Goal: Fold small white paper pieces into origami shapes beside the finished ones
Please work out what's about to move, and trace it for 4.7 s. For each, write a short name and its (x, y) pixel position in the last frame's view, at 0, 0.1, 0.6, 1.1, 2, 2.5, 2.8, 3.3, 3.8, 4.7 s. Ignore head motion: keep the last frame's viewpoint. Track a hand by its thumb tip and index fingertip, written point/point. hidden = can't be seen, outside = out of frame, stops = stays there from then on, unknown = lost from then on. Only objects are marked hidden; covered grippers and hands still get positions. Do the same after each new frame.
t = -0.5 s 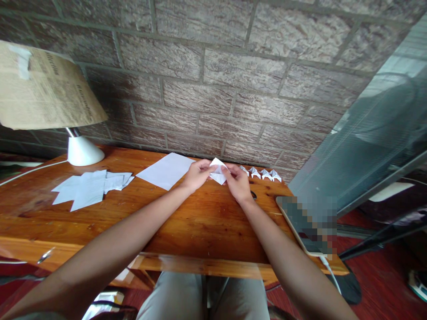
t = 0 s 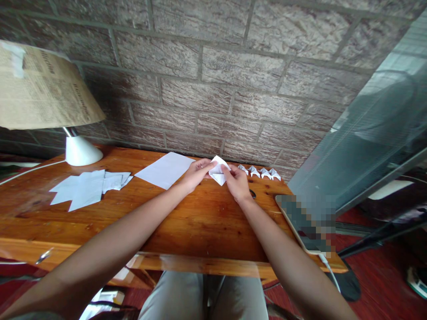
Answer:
right hand: (221, 165)/(217, 168) (223, 164)/(220, 167) (223, 166)/(219, 166) (224, 165)/(221, 164) (225, 165)/(223, 163) (224, 165)/(221, 164) (224, 165)/(222, 163) (226, 164)/(224, 162) (221, 166)/(220, 162) (218, 169)/(223, 159)

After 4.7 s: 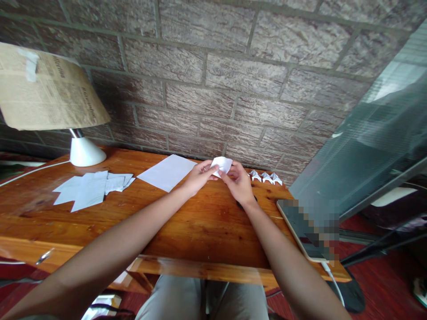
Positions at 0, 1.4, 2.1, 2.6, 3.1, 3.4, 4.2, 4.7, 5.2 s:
left hand: (220, 167)/(221, 164) (222, 170)/(219, 166) (222, 172)/(223, 166) (218, 168)/(216, 164) (218, 167)/(217, 163) (221, 170)/(223, 166) (224, 171)/(223, 168) (224, 174)/(224, 168) (221, 170)/(222, 167)
right hand: (220, 172)/(225, 162) (222, 173)/(222, 166) (225, 170)/(230, 155) (220, 173)/(222, 180) (219, 175)/(218, 171) (221, 174)/(219, 173) (225, 169)/(225, 166) (225, 168)/(228, 159) (225, 168)/(224, 166)

